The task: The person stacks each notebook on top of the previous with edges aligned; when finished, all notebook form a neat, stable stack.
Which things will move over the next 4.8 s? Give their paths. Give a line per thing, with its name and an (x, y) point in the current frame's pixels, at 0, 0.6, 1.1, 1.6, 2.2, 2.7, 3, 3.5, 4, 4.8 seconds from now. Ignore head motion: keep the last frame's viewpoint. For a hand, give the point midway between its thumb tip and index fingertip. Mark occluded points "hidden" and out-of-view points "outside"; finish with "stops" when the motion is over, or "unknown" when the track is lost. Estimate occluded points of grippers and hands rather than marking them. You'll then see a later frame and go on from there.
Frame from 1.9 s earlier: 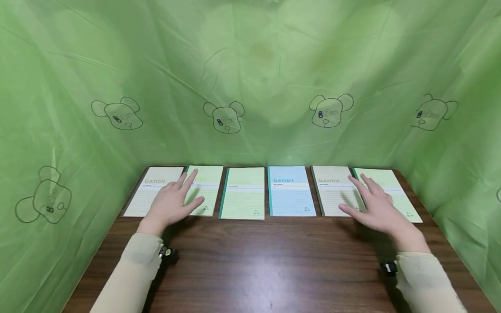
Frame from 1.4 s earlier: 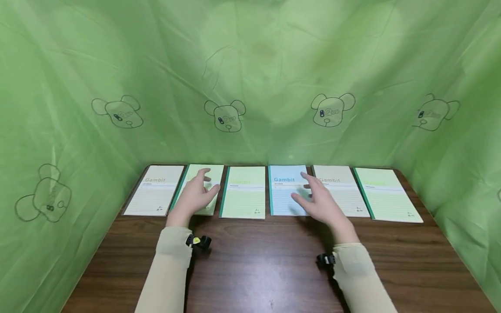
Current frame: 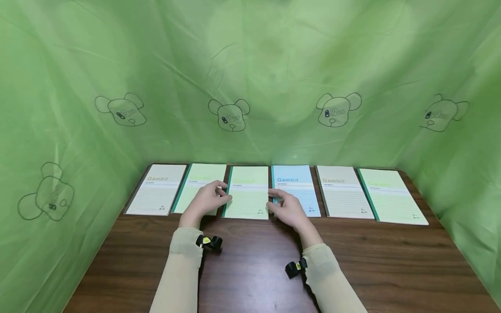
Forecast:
light green notebook: (247, 191) (248, 190) (250, 184) (255, 181) (276, 179) (291, 183) (296, 186) (296, 188) (295, 188) (292, 189)
left hand: (228, 192) (228, 188) (231, 188) (237, 189) (257, 187) (274, 195) (278, 197) (277, 198) (275, 200) (271, 199)
right hand: (267, 198) (263, 198) (264, 194) (270, 192) (292, 191) (308, 195) (311, 198) (313, 197) (313, 198) (309, 199)

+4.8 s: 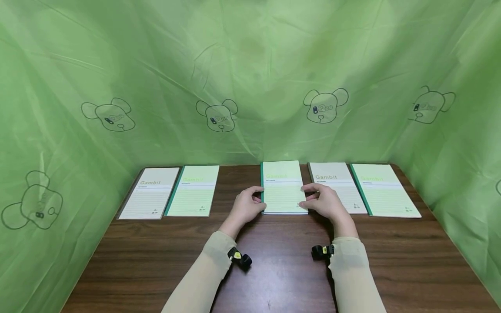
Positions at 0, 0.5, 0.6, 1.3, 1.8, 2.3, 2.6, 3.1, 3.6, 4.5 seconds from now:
left hand: (263, 198) (264, 197) (264, 197) (271, 188) (296, 185) (324, 200) (326, 203) stops
right hand: (301, 197) (302, 194) (303, 193) (322, 191) (355, 191) (360, 198) (359, 198) (360, 198) (360, 199) (361, 202)

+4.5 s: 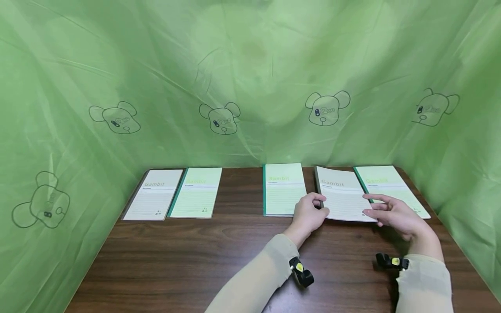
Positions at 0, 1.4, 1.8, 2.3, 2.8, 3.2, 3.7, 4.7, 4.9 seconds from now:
beige-grey notebook: (344, 194) (300, 176) (289, 178) (286, 186) stops
left hand: (327, 207) (281, 191) (271, 193) (268, 197) (267, 199) (266, 199) (264, 197) (263, 195) (266, 189)
right hand: (364, 205) (318, 187) (307, 189) (305, 191) (305, 197) (304, 201) (305, 204) (307, 204) (315, 200)

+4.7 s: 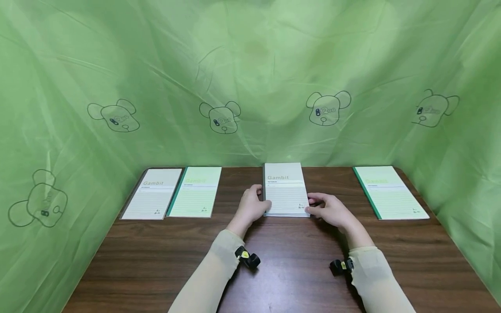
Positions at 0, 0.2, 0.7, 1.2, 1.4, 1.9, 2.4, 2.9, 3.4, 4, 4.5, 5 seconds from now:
light green notebook: (388, 191) (388, 191) (388, 191) (388, 191) (386, 191) (366, 193) (357, 194) (357, 195) (353, 194) (343, 189) (324, 180) (297, 176)
left hand: (263, 195) (266, 189) (314, 186) (342, 200) (341, 205) (342, 205) (342, 205) (339, 206) (337, 204) (327, 199) (305, 192) (278, 188)
right hand: (307, 204) (315, 200) (360, 192) (400, 194) (404, 197) (388, 205) (376, 205) (377, 208) (375, 207) (364, 203) (341, 195) (313, 189)

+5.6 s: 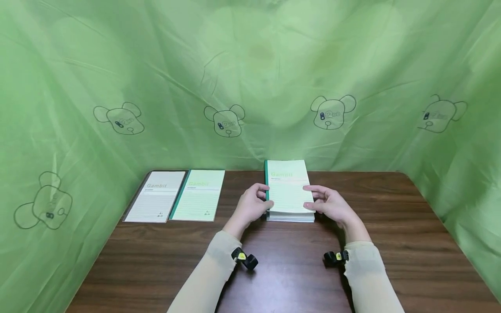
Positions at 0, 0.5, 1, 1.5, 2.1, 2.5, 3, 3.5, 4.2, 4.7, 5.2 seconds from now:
light green notebook: (198, 195) (198, 195) (198, 195) (198, 195) (198, 195) (198, 195) (198, 195) (198, 195) (202, 194) (206, 199) (211, 197)
left hand: (271, 196) (269, 198) (268, 199) (268, 200) (268, 201) (264, 196) (226, 196) (179, 197) (182, 204) (183, 204) (191, 205)
right hand: (304, 197) (305, 197) (304, 200) (306, 201) (305, 202) (304, 198) (252, 204) (225, 208) (212, 209) (223, 204) (222, 207)

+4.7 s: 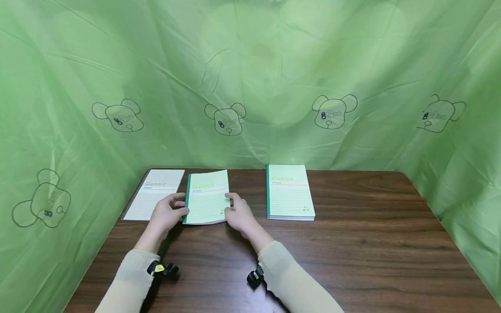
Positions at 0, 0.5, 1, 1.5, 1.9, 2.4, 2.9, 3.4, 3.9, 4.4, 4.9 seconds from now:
light green notebook: (207, 197) (211, 196) (215, 195) (219, 190) (231, 183) (257, 180) (281, 178) (290, 185) (290, 187) stops
left hand: (183, 203) (191, 204) (199, 207) (202, 204) (213, 198) (237, 194) (260, 190) (268, 193) (268, 197) stops
right hand: (224, 203) (223, 206) (227, 206) (231, 199) (243, 197) (269, 194) (296, 192) (306, 196) (307, 198) stops

